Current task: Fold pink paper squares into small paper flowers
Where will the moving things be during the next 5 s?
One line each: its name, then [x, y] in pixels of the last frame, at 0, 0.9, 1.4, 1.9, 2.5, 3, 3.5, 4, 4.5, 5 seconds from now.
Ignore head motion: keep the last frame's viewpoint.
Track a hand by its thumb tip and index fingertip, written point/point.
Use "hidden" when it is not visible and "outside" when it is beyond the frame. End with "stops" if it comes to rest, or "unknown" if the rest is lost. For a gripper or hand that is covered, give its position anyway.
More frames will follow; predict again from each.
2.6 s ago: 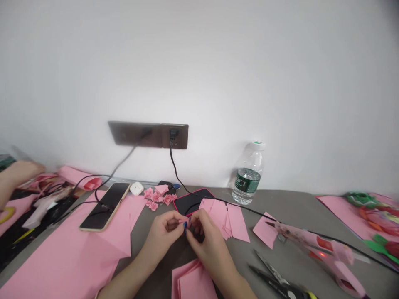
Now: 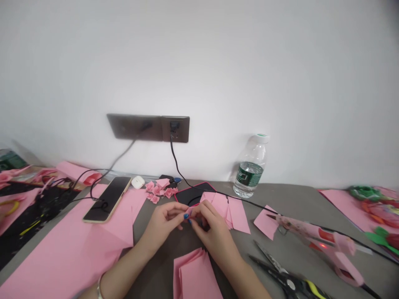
left hand: [189, 214]/[191, 212] [187, 216]/[192, 213] [189, 217]/[191, 216] [188, 215]/[190, 213] [189, 217]/[189, 216] [191, 213]/[193, 209] [191, 213]/[191, 214] [190, 213]/[191, 214] [192, 218]/[190, 214] [194, 224]/[192, 212]
right hand: [196, 219]/[190, 220] [195, 219]/[191, 224] [195, 216]/[195, 220] [193, 218]/[191, 217] [192, 219]/[192, 220] [192, 219]/[193, 226] [191, 215]/[196, 213] [190, 213]/[196, 217] [190, 214]/[196, 223] [193, 211]/[192, 212]

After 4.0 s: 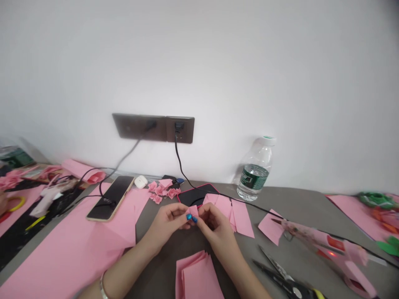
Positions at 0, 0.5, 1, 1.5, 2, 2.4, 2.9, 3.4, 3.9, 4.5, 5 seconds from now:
left hand: [193, 214]/[193, 215] [195, 219]/[193, 215] [196, 225]/[195, 213] [195, 215]/[194, 209] [193, 214]/[191, 215] [193, 214]/[189, 217] [195, 214]/[190, 219] [194, 214]/[189, 222] [196, 214]/[188, 220] [195, 213]/[189, 219] [191, 210]/[191, 210]

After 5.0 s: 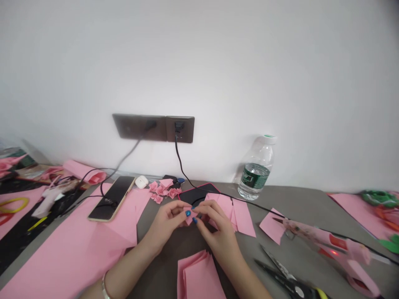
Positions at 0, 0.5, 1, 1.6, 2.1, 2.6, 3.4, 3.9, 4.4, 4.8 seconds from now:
left hand: [192, 211]/[192, 210] [189, 208]/[192, 205] [192, 211]/[194, 210] [196, 217]/[195, 217] [198, 217]/[192, 214] [193, 213]/[188, 214] [193, 214]/[186, 215] [192, 211]/[185, 211] [193, 213]/[184, 213] [193, 214]/[185, 214]
right hand: [199, 217]/[192, 215] [196, 217]/[191, 214] [199, 215]/[193, 219] [200, 214]/[199, 221] [198, 214]/[198, 214] [195, 217]/[196, 222] [198, 218]/[193, 222] [198, 218]/[191, 224] [200, 213]/[201, 220] [196, 213]/[196, 219]

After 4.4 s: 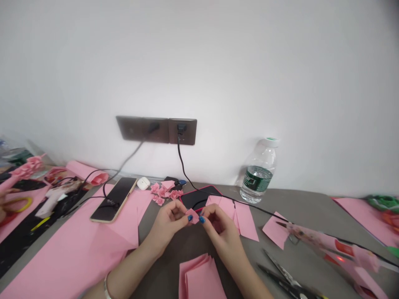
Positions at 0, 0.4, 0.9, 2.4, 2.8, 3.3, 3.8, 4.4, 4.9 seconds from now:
left hand: [195, 215]/[186, 215] [196, 216]/[187, 216] [196, 215]/[187, 214] [201, 220]/[200, 220] [201, 219]/[201, 221] [201, 219]/[203, 222] [202, 221]/[203, 224] [198, 217]/[199, 225] [199, 219]/[201, 221]
right hand: [202, 215]/[203, 223] [198, 215]/[198, 221] [197, 217]/[199, 223] [200, 213]/[201, 222] [201, 215]/[201, 217] [201, 217]/[197, 220] [201, 219]/[199, 222] [203, 221]/[196, 224] [200, 217]/[198, 212]

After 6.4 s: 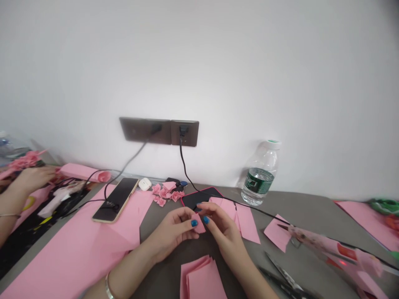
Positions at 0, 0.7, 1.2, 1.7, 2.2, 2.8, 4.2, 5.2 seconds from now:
small folded pink paper piece: [198, 223] [195, 216] stops
left hand: [200, 220]/[198, 222] [196, 214]/[193, 215] [196, 213]/[194, 214] [196, 216]/[194, 214] [197, 214]/[194, 215] [198, 214]/[195, 217] [197, 217]/[190, 209] [200, 223]/[192, 214]
right hand: [206, 216]/[200, 207] [201, 221]/[200, 221] [205, 218]/[201, 220] [201, 219]/[199, 221] [202, 220]/[200, 223] stops

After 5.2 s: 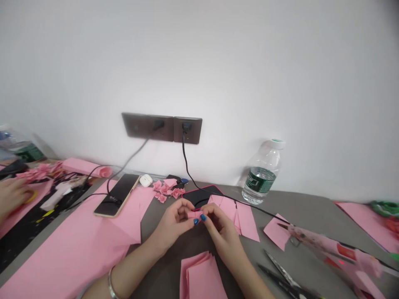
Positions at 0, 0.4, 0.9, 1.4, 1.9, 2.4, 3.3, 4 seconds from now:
left hand: [201, 219]/[193, 211] [201, 219]/[195, 210] [202, 222]/[196, 210] [202, 219]/[196, 209] [201, 215]/[203, 213] [201, 216]/[198, 199] [196, 211]/[198, 201] [197, 210]/[199, 202]
right hand: [203, 213]/[202, 220] [204, 214]/[201, 222] [201, 217]/[201, 226] [200, 217]/[200, 223] [203, 214]/[199, 216] [203, 213]/[195, 210] [202, 216]/[196, 218] [204, 215]/[202, 217]

